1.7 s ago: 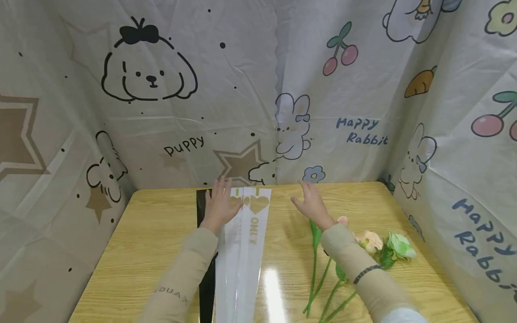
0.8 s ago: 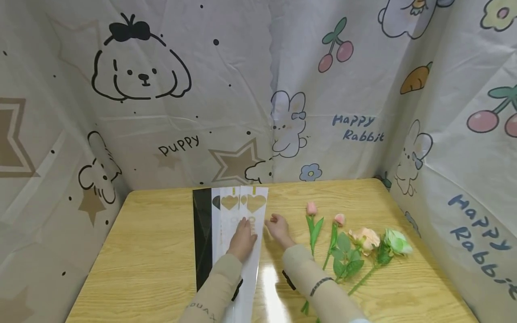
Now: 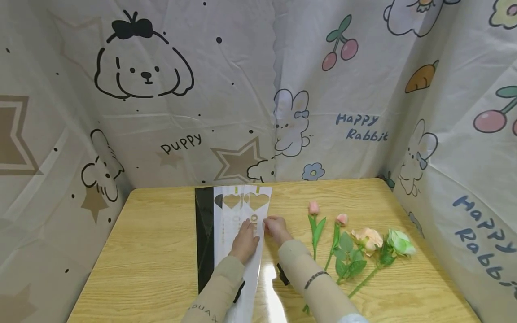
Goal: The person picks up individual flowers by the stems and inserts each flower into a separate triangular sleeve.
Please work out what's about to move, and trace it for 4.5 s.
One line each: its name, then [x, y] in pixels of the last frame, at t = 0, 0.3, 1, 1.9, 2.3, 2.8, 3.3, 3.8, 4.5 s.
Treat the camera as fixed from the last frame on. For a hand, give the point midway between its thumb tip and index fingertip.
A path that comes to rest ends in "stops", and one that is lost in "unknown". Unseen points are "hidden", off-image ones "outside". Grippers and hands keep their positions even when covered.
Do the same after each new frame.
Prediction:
white triangular flower sleeve with heart window: [254, 240] [252, 239] [247, 235] [240, 243] [238, 244] [238, 244] [235, 251] [235, 253] [231, 253]
left hand: [250, 228] [253, 227] [256, 229] [249, 236] [248, 241] [249, 246] [265, 228] [279, 207] [277, 211]
right hand: [259, 216] [261, 220] [262, 222] [285, 203] [291, 206] [294, 210] [293, 208] [286, 214] [279, 219]

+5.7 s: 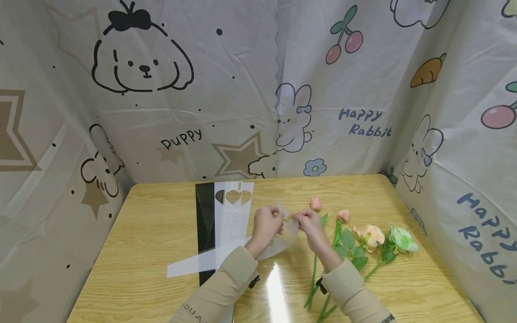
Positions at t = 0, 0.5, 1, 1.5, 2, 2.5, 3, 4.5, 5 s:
white triangular flower sleeve with heart window: [233, 250] [233, 248] [231, 242] [230, 233] stops
left hand: [275, 210] [282, 217] [281, 219] [279, 218] [271, 218] [275, 224] [270, 227] [268, 223] [268, 222]
right hand: [288, 214] [283, 217] [282, 225] [281, 225] [283, 228] [278, 226] [280, 229] [279, 226] [306, 223]

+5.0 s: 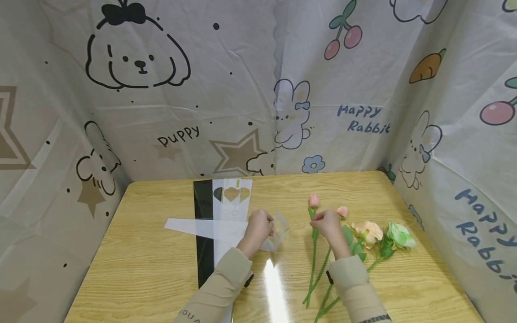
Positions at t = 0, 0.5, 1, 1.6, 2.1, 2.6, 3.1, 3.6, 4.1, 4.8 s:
white triangular flower sleeve with heart window: [228, 231] [228, 231] [228, 230] [228, 230] [228, 230] [229, 230] [229, 230] [230, 231] [232, 233] [235, 241]
pink tulip with green stem: [314, 247] [314, 247] [313, 247] [311, 246] [312, 235] [323, 212] [329, 205] [335, 200] [323, 206] [309, 213]
left hand: [267, 220] [266, 220] [268, 220] [267, 220] [268, 220] [268, 220] [270, 222] [273, 223] [279, 227] [285, 219]
right hand: [305, 220] [308, 244] [308, 244] [306, 244] [305, 229] [314, 211] [318, 204] [321, 200] [313, 205] [304, 209]

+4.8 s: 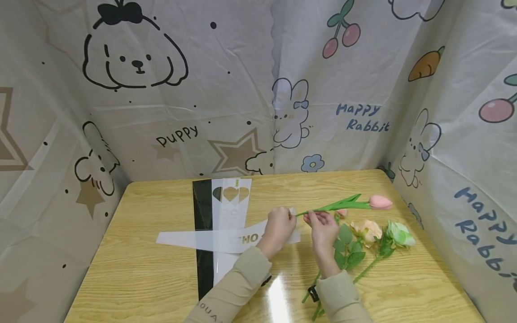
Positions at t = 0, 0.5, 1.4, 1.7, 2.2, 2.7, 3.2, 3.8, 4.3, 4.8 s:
white triangular flower sleeve with heart window: [233, 240] [235, 241] [239, 239] [239, 239] [237, 237] [232, 241] [237, 237] [241, 233] stops
pink tulip with green stem: [308, 213] [299, 214] [294, 217] [293, 216] [291, 216] [289, 218] [286, 212] [286, 205] [283, 202] [279, 203]
left hand: [284, 218] [289, 216] [286, 214] [286, 213] [286, 214] [284, 215] [279, 209] [278, 199] [275, 194] [274, 193]
right hand: [303, 208] [294, 211] [290, 216] stops

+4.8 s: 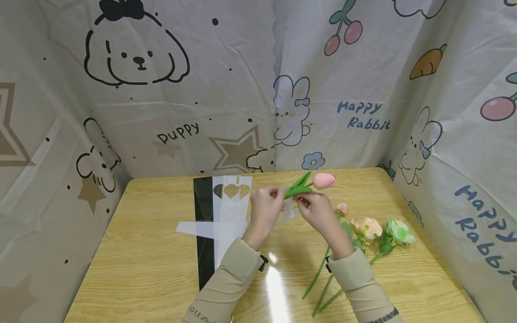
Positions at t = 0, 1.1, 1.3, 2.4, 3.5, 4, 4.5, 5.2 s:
white triangular flower sleeve with heart window: [239, 229] [241, 221] [241, 221] [241, 225] [239, 221] [240, 213] [245, 205] [245, 205]
pink tulip with green stem: [280, 200] [285, 208] [285, 207] [279, 205] [253, 212] [248, 212] [250, 204] [250, 203]
right hand: [290, 198] [317, 195] [342, 183] [323, 184] [301, 193] [294, 197] [288, 202] [290, 202]

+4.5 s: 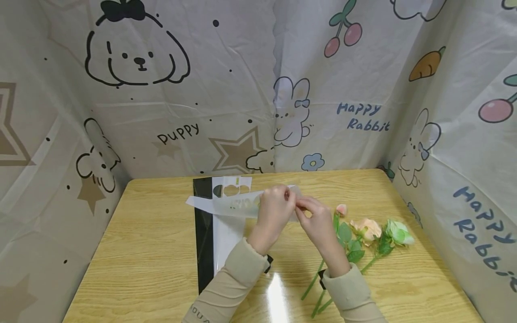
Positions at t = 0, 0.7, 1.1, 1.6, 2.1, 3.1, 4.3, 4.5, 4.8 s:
white triangular flower sleeve with heart window: [245, 205] [245, 206] [245, 205] [248, 206] [248, 206] [249, 214] [222, 206] [211, 210] [191, 217]
pink tulip with green stem: [250, 205] [250, 204] [250, 204] [254, 205] [257, 206] [261, 211] [228, 199] [218, 200] [197, 204]
left hand: [283, 196] [282, 193] [283, 194] [286, 196] [288, 200] [260, 199] [218, 184] [205, 187] [184, 194]
right hand: [288, 203] [289, 203] [303, 217] [271, 221] [269, 225] [265, 218] [240, 196] [227, 201] [206, 206]

